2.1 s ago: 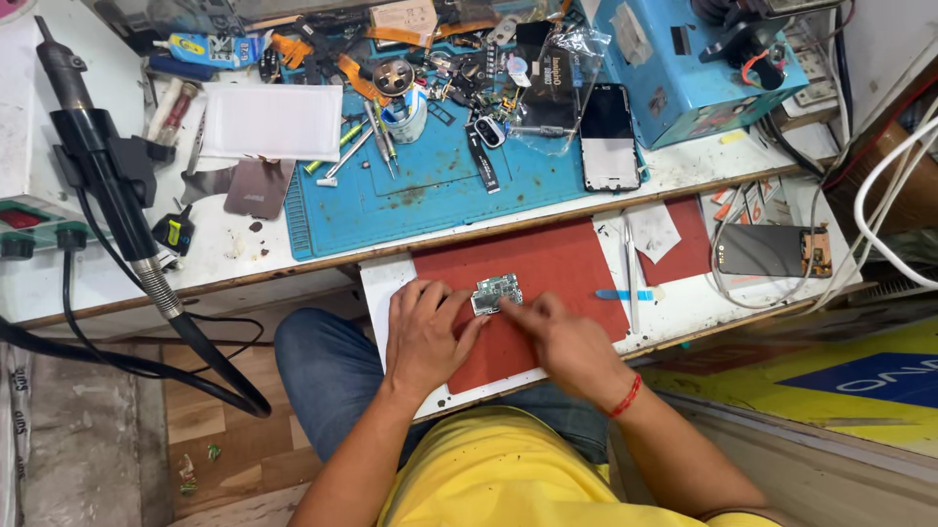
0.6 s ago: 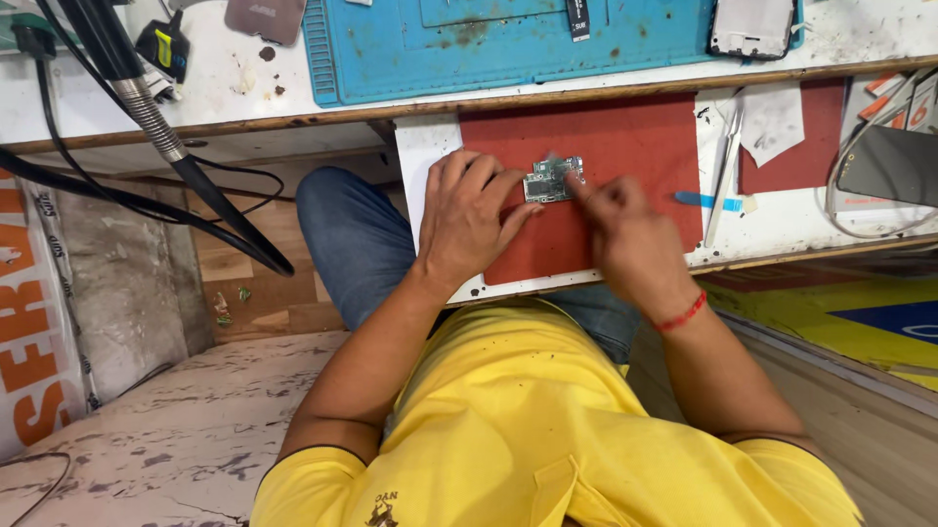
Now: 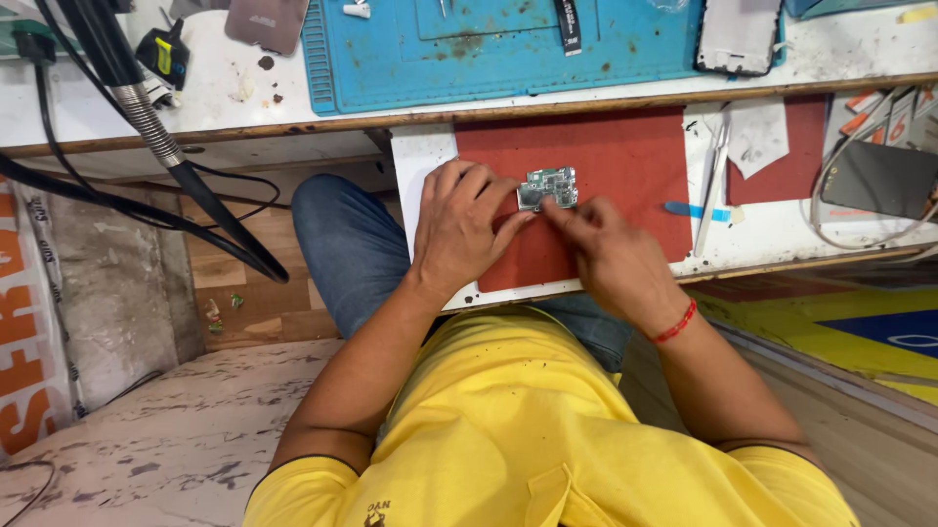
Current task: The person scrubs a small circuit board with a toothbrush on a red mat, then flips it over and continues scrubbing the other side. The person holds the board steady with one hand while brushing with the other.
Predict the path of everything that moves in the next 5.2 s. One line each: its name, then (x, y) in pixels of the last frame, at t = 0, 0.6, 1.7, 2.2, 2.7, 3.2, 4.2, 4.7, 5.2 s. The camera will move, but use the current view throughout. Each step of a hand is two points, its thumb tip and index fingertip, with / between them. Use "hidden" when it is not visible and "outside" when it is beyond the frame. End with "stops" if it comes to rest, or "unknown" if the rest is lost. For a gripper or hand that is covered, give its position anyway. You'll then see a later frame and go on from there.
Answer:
purple toothbrush: (560, 215) (585, 187) (573, 185) (544, 195) (504, 206) (522, 213) (504, 194) (517, 210) (515, 195)
left hand: (528, 220)/(513, 185) (527, 216)/(516, 183) (552, 227)/(544, 195) (528, 214)/(546, 227) (478, 224)/(496, 195) (486, 222)/(504, 199) (493, 216)/(502, 199) (491, 218)/(506, 204) (497, 212)/(511, 196)
right hand: (592, 233)/(556, 191) (606, 232)/(575, 191) (574, 213)/(584, 162) (564, 201)/(569, 142) (566, 209)/(568, 157) (555, 206)/(563, 150) (564, 206)/(556, 158) stops

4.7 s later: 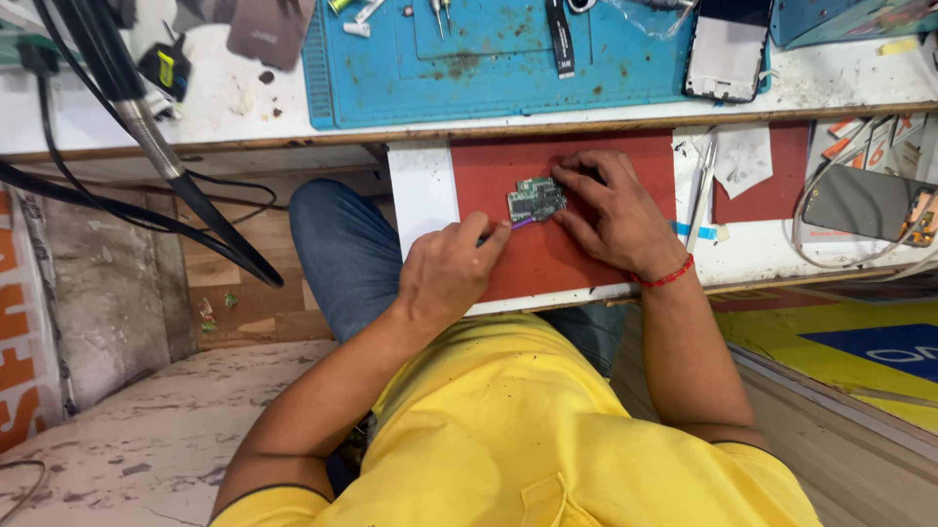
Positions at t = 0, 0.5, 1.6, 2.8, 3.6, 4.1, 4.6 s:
purple toothbrush: (510, 227) (509, 212) (503, 207) (508, 220) (503, 235) (502, 226) (489, 208)

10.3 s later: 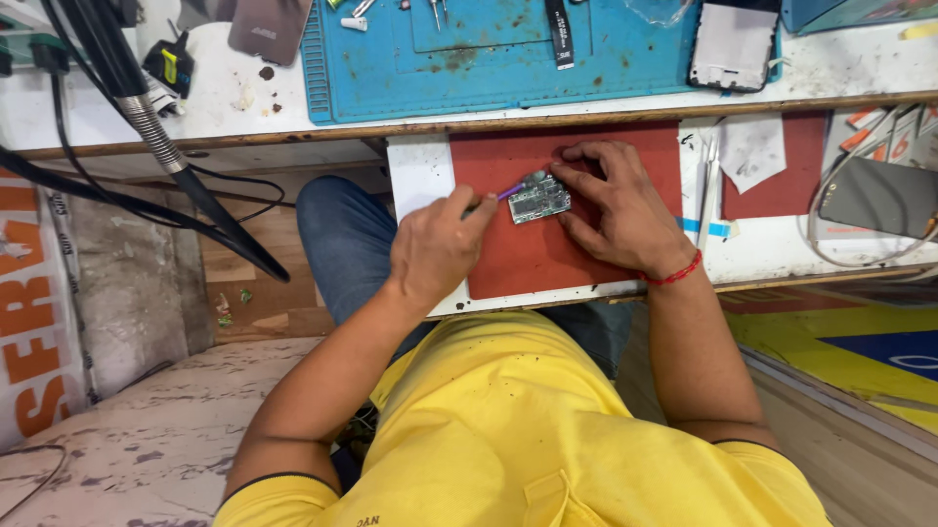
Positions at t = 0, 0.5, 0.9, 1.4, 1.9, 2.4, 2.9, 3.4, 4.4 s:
purple toothbrush: (501, 196) (506, 205) (498, 199) (497, 207) (510, 222) (511, 217) (506, 212) (501, 198) (517, 211)

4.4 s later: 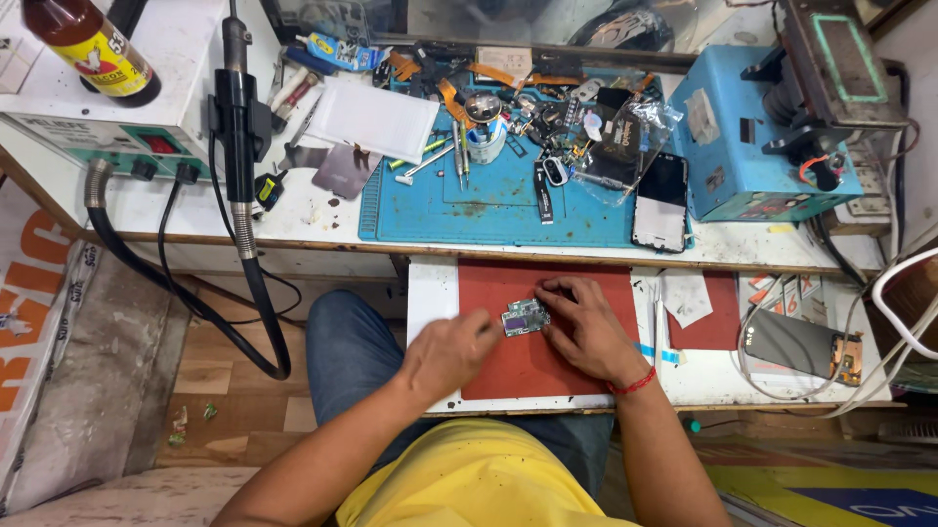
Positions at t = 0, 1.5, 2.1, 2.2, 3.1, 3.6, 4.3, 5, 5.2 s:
purple toothbrush: (504, 325) (499, 330) (503, 333) (496, 332) (503, 337) (499, 335) (546, 322) (533, 338) (530, 335)
left hand: (480, 333)/(490, 325) (483, 343)/(492, 334) (477, 346)/(488, 331) (479, 344)/(489, 332) (481, 348)/(490, 334) (483, 349)/(492, 336) (507, 341)/(499, 302) (509, 336)/(497, 310) (509, 333)/(499, 306)
right hand: (547, 329)/(536, 291) (548, 333)/(536, 295) (548, 335)/(536, 300) (548, 333)/(537, 297) (548, 333)/(537, 296) (547, 331)/(537, 293) (547, 356)/(547, 323) (568, 367)/(544, 323) (570, 369)/(539, 322)

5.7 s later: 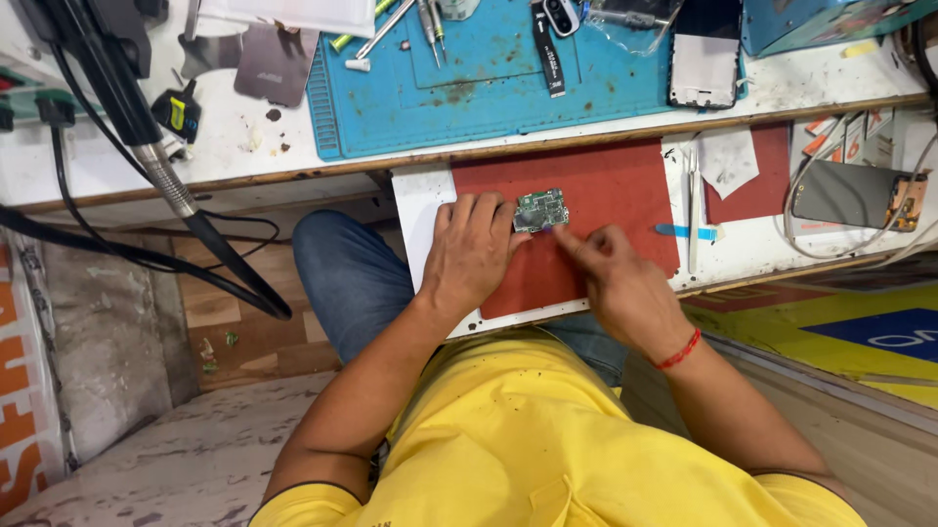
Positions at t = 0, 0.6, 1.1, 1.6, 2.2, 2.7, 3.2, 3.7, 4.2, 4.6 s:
small green circuit board: (541, 211) (538, 231) (539, 222) (538, 227) (539, 230) (541, 228) (536, 233) (535, 224) stops
purple toothbrush: (560, 231) (554, 251) (545, 247) (557, 245) (551, 251) (554, 249) (560, 239) (555, 229) (538, 252) (572, 218)
left hand: (523, 241)/(510, 209) (527, 259)/(514, 229) (522, 253)/(512, 224) (522, 257)/(512, 226) (524, 261)/(509, 232) (523, 259)/(511, 229) (525, 263)/(511, 220) (522, 254)/(508, 214) (522, 253)/(510, 223) (520, 252)/(510, 223)
right hand: (593, 268)/(558, 226) (593, 285)/(559, 232) (589, 280)/(554, 233) (585, 281)/(551, 234) (590, 288)/(559, 237) (586, 286)/(552, 239) (580, 283)/(544, 239) (580, 270)/(549, 227) (583, 287)/(544, 240) (594, 262)/(570, 216)

